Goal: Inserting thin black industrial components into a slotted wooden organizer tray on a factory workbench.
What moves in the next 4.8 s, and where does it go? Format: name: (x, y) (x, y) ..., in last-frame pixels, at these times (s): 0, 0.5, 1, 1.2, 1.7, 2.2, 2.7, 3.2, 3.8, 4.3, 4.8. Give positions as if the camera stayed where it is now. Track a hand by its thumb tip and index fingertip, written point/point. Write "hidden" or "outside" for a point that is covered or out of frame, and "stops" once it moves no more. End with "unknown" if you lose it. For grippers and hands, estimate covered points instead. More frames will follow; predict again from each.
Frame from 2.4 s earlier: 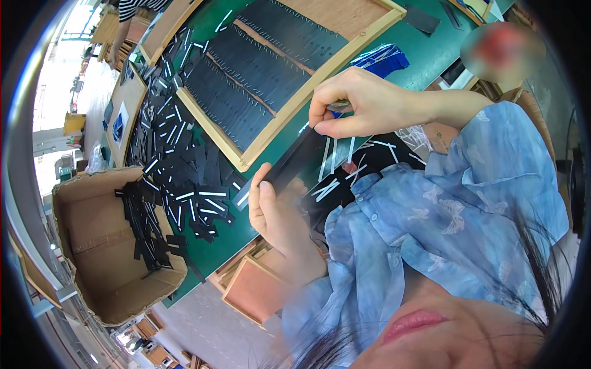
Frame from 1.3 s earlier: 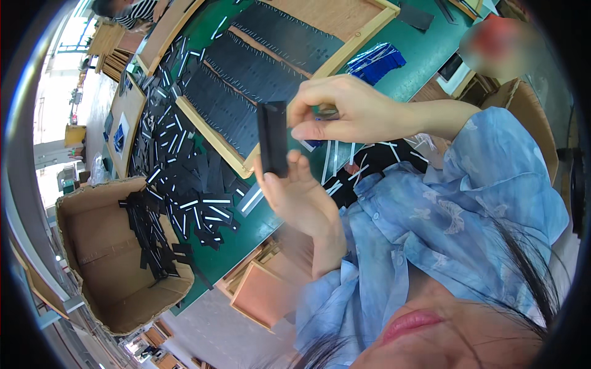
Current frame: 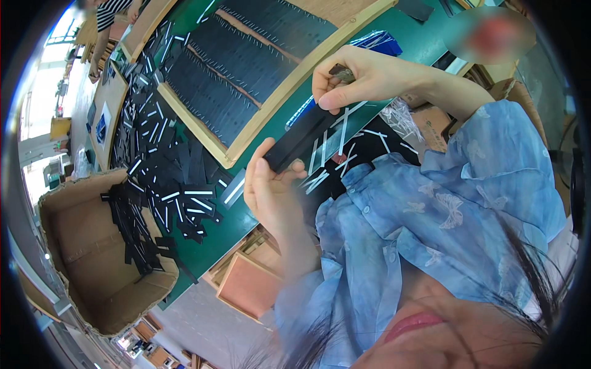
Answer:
black adhesive backing strip: (301, 137) (273, 149) (272, 146) (296, 133) (301, 132) (309, 133) stops
blue solar cell strip: hidden (316, 108) (330, 122) (314, 139) (316, 138) (316, 139) (314, 141) (312, 142) stops
small tape-wrapped hand tool: (343, 73) (349, 83) (379, 99) (364, 105) (364, 105) (358, 105) (357, 106) (362, 106) (363, 104) (341, 92) (336, 87)
left hand: (261, 163)/(265, 141) (227, 192)/(251, 158) (221, 191)/(251, 155) (233, 179)/(273, 141) (243, 173)/(283, 139) (275, 156)/(284, 142) unknown
right hand: (324, 109)/(324, 106) (344, 97)/(325, 87) (359, 104)/(343, 101) (349, 122)/(327, 111) (349, 122)/(331, 109) (350, 132)/(330, 118) (346, 137)/(327, 123) (346, 143)/(325, 125) (347, 141)/(327, 122) (330, 142)/(309, 109) (329, 139)/(325, 122)

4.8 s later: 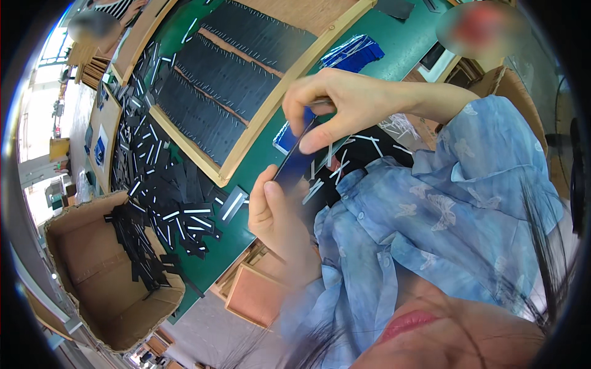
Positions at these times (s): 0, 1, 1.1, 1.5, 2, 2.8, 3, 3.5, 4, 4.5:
black adhesive backing strip: (294, 150) (276, 94) (274, 88) outside outside hidden hidden hidden hidden hidden
blue solar cell strip: (297, 161) (294, 109) (276, 90) hidden hidden hidden hidden hidden hidden hidden
black adhesive backing strip: hidden hidden hidden hidden hidden (244, 198) (244, 198) (233, 219) (260, 204) (259, 175)
small tape-wrapped hand tool: (320, 100) (328, 75) hidden hidden hidden hidden hidden (313, 55) (300, 57) (284, 59)
left hand: (269, 184)/(273, 166) (268, 126)/(278, 112) (250, 132)/(278, 109) (263, 200)/(235, 189) (255, 188)/(228, 178) (203, 235)/(191, 217) (227, 220)/(214, 213) (242, 213)/(212, 214) (238, 205)/(234, 195) (245, 173)/(250, 154)
right hand: (316, 153)/(312, 137) (311, 119)/(278, 90) (297, 116)/(266, 86) outside outside outside outside (295, 74)/(286, 74) (291, 179)/(271, 166) (279, 156)/(270, 148)

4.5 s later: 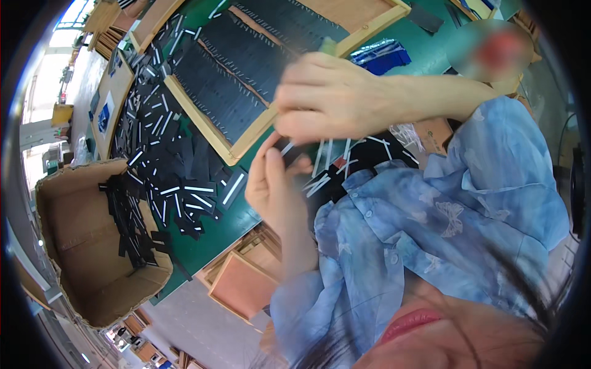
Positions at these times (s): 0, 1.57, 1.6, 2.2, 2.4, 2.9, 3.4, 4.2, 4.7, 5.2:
black adhesive backing strip: (290, 150) (309, 123) (309, 123) (318, 125) (327, 122) (324, 126) (333, 113) outside outside hidden
small tape-wrapped hand tool: (328, 47) (383, 107) (383, 106) (375, 108) (376, 110) (362, 88) (365, 84) hidden hidden hidden
left hand: (267, 151)/(273, 134) (245, 166)/(283, 134) (246, 165)/(286, 133) (288, 148)/(292, 137) (284, 148)/(293, 137) (282, 153)/(292, 141) (295, 148)/(279, 136) (276, 184)/(240, 173) (281, 184)/(255, 172) (283, 179)/(262, 166)
right hand: (305, 139)/(300, 127) (361, 121)/(346, 104) (362, 120)/(347, 103) (356, 127)/(341, 111) (357, 132)/(343, 114) (349, 129)/(327, 96) (345, 110)/(348, 103) outside outside outside

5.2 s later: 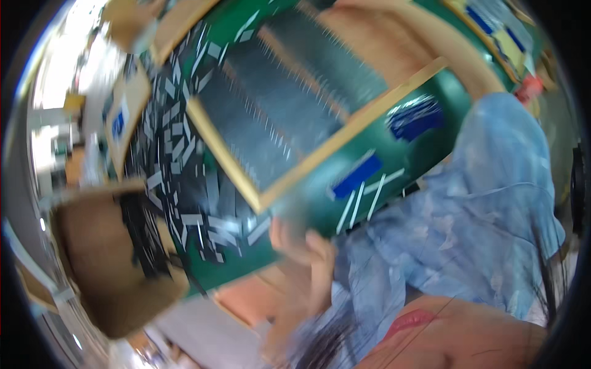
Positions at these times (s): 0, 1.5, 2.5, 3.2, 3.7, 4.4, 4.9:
black adhesive backing strip: (259, 231) (322, 217) (290, 203) (337, 180) (341, 178) (345, 181) (347, 182)
blue solar cell strip: hidden hidden (357, 171) (352, 202) (358, 199) (362, 203) (362, 205)
small tape-wrapped hand tool: hidden (373, 141) (394, 158) (409, 191) (413, 188) (415, 195) (413, 198)
left hand: (311, 230)/(291, 216) (302, 232)/(315, 208) (264, 240)/(273, 216) (280, 222)/(308, 194) (287, 221)/(321, 191) (294, 224)/(329, 193) (295, 225)/(328, 194)
right hand: (344, 1)/outside (333, 219)/(324, 216) (385, 168)/(374, 156) (391, 187)/(380, 187) (393, 188)/(384, 181) (397, 194)/(390, 188) (395, 197)/(389, 190)

